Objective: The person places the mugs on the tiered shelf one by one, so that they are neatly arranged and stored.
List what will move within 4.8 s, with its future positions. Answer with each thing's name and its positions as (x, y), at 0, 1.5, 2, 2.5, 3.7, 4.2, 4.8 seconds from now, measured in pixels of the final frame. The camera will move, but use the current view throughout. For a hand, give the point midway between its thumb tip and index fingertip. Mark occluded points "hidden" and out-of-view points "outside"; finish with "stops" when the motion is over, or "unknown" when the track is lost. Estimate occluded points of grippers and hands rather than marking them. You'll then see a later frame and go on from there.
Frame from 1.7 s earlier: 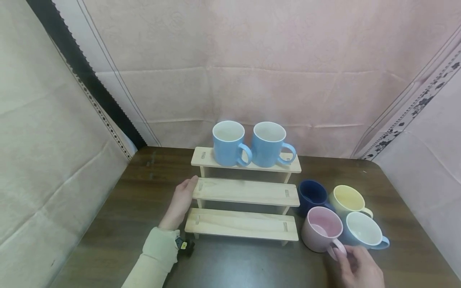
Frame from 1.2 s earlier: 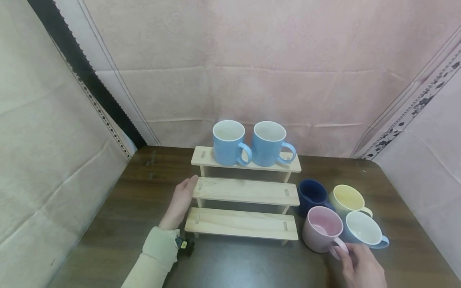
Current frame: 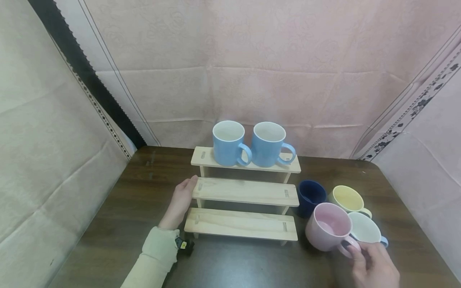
pink mug: (328, 227) (314, 206) (289, 200) (268, 198) (243, 187) (238, 184) (236, 183)
right hand: (352, 246) (338, 226) (312, 217) (290, 210) (262, 197) (257, 195) (254, 193)

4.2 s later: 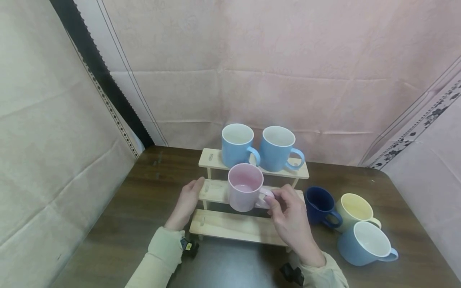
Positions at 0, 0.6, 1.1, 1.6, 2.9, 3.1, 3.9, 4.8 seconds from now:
right hand: (264, 199) (261, 197) (260, 197) (257, 196) (313, 203) (320, 205) (321, 206) (324, 209)

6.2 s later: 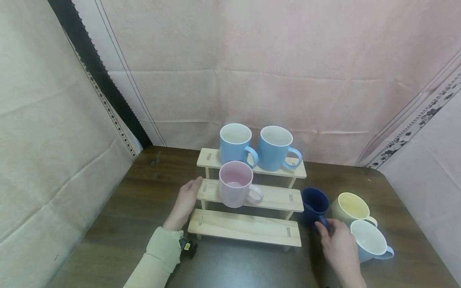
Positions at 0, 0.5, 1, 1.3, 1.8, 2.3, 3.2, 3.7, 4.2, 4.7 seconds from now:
navy blue mug: (313, 206) (313, 207) (310, 209) (310, 209) (310, 209) (310, 209) (309, 210) (308, 213) stops

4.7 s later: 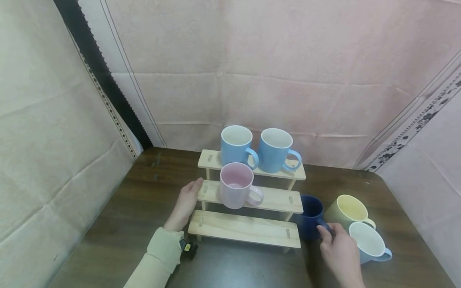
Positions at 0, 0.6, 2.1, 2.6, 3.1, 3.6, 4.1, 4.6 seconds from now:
navy blue mug: (309, 217) (312, 221) (327, 215) (320, 207) (310, 201) (299, 197) (289, 193) (282, 192)
right hand: (322, 227) (328, 230) (351, 230) (344, 224) (332, 217) (319, 210) (308, 206) (302, 204)

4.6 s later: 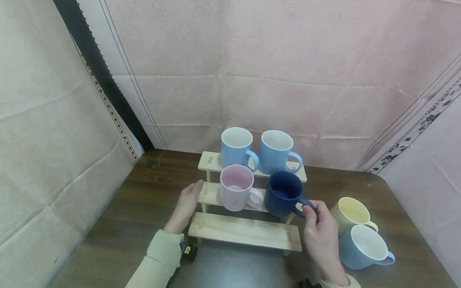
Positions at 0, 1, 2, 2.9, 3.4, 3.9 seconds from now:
right hand: (303, 207) (299, 203) (299, 202) (334, 219) (369, 229) (390, 239)

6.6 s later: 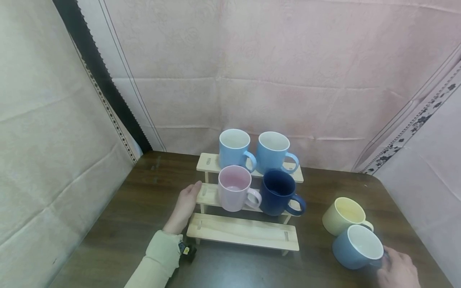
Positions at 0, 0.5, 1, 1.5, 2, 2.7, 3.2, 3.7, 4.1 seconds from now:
right hand: (384, 254) (385, 256) (382, 256) (378, 261) (374, 261) (372, 264) (370, 260) (374, 263) (379, 262)

